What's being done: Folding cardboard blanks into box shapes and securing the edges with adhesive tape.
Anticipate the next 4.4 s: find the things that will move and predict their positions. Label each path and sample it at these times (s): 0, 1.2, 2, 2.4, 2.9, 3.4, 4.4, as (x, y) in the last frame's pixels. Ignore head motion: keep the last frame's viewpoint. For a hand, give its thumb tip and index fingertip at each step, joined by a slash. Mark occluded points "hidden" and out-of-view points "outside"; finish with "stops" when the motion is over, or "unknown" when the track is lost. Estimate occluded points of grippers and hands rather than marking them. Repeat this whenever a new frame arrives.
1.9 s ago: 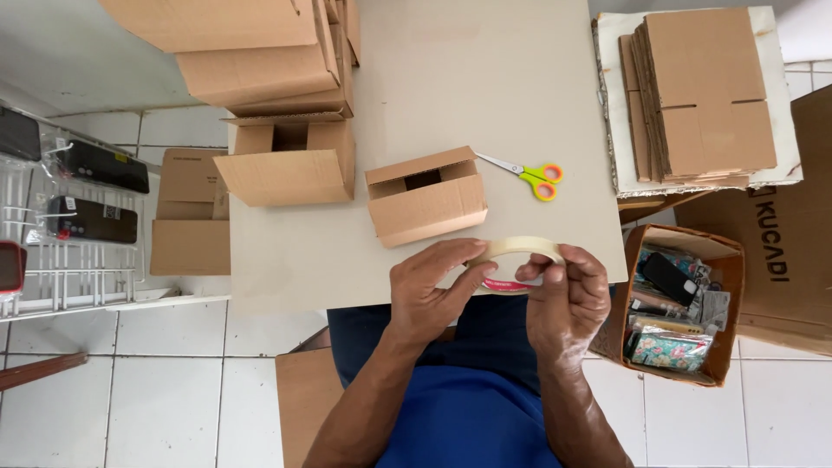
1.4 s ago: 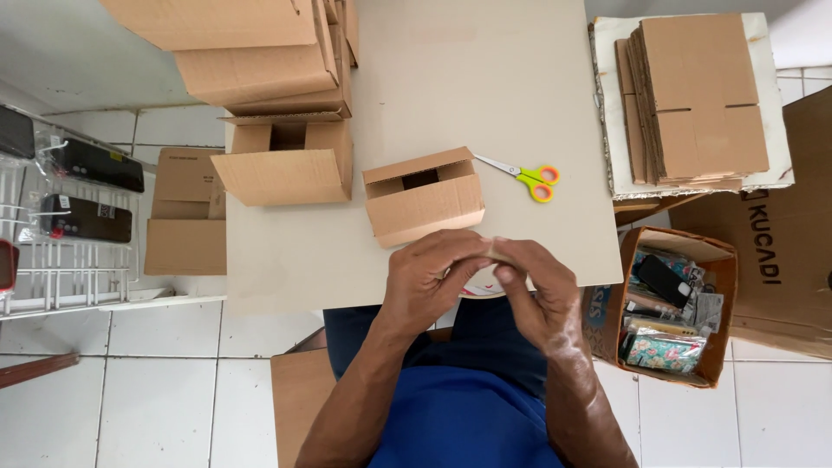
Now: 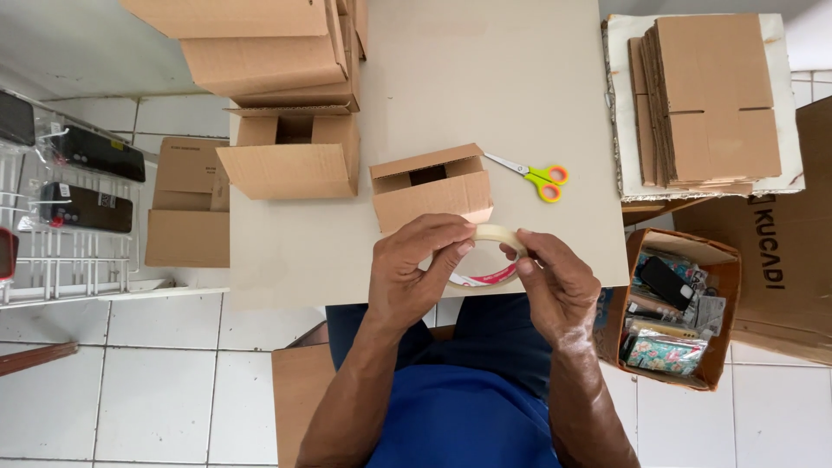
roll of clear adhesive tape: (485, 255) (496, 239) (480, 252) (500, 249) (481, 257) (487, 258) (492, 256)
left hand: (469, 243)/(472, 232) (452, 239)/(454, 219) (463, 239)/(471, 226) (469, 257)/(454, 235) (466, 244)/(468, 234) (460, 256)/(474, 235) (460, 277)/(483, 240)
right hand: (517, 260)/(519, 233) (537, 257)/(544, 234) (503, 255)/(501, 234) (548, 247)/(553, 246) (517, 259)/(514, 242) (525, 251)/(517, 241) (530, 239)/(524, 229)

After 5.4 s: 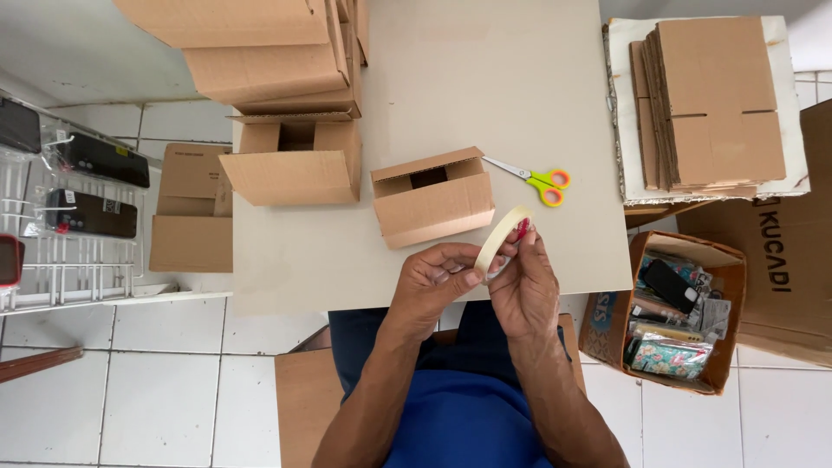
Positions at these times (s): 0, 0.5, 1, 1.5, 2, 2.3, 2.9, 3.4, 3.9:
roll of clear adhesive tape: (504, 243) (474, 268) (468, 279) (470, 277) (461, 254) (460, 260) (468, 247) (455, 266) (462, 260)
left hand: (489, 277)/(487, 247) (454, 250)/(462, 241) (444, 265)/(443, 257) (475, 251)/(476, 241) (462, 229)/(450, 230) (461, 234)/(452, 234) (453, 233)/(454, 226) (457, 240)/(465, 230) (456, 236)/(453, 227)
right hand: (531, 237)/(521, 232) (504, 259)/(503, 243) (499, 269)/(498, 253) (482, 249)/(472, 245) (477, 225)/(487, 235) (476, 229)/(467, 222) (494, 225)/(491, 212) (464, 244)/(459, 231) (479, 236)/(483, 230)

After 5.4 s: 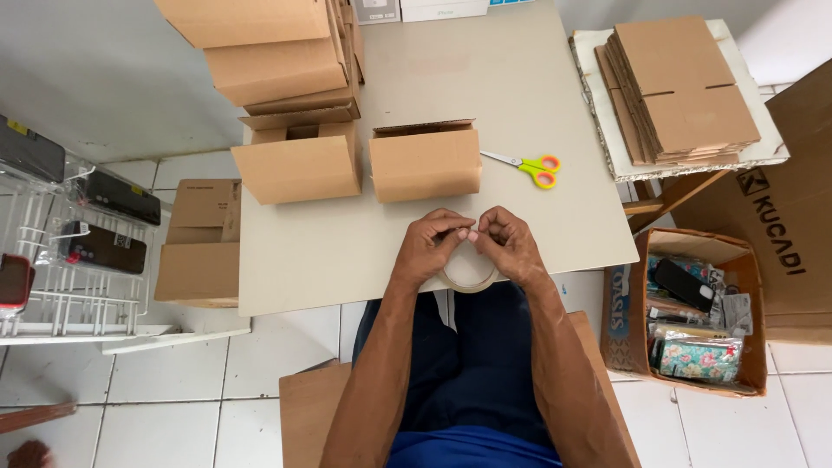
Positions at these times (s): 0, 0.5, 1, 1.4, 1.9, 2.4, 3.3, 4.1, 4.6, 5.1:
roll of clear adhesive tape: (468, 261) (460, 246) (464, 258) (463, 257) (463, 256) (468, 264) (466, 260) (465, 257) (467, 267) (468, 268)
left hand: (468, 232)/(477, 223) (453, 218)/(461, 209) (466, 229)/(470, 220) (465, 224)/(463, 219) (463, 223)/(461, 219) (471, 235)/(477, 225) (466, 240)/(457, 228) (468, 239)/(454, 228) (471, 246)/(464, 234) (471, 247)/(465, 234)
right hand: (471, 236)/(477, 232) (469, 234)/(478, 222) (472, 240)/(475, 228) (469, 240)/(478, 230) (469, 240)/(474, 227) (474, 237)/(483, 215) (474, 237)/(478, 230) (474, 240)/(474, 228) (470, 248)/(481, 242) (469, 251)/(477, 241)

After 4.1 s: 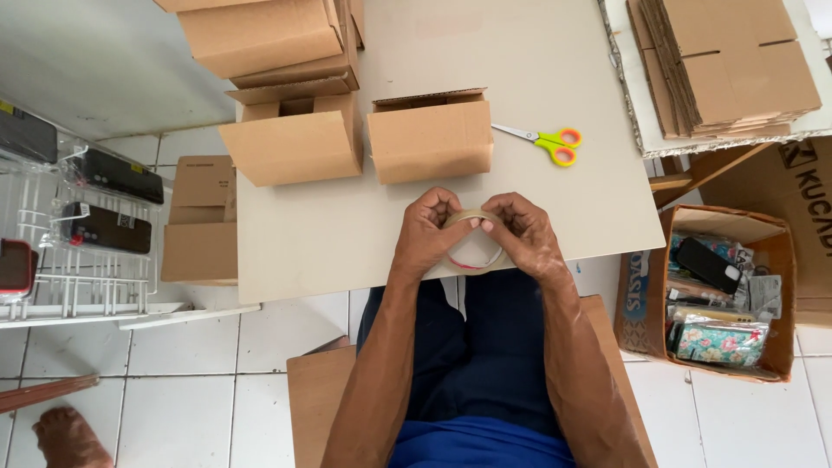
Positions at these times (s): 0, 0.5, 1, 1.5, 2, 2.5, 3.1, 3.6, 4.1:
right hand: (481, 224)/(482, 210) (477, 231)/(489, 224) (476, 235)/(485, 224) (474, 232)/(481, 218) (474, 230)/(508, 235) (474, 232)/(483, 218) (475, 229)/(493, 224) stops

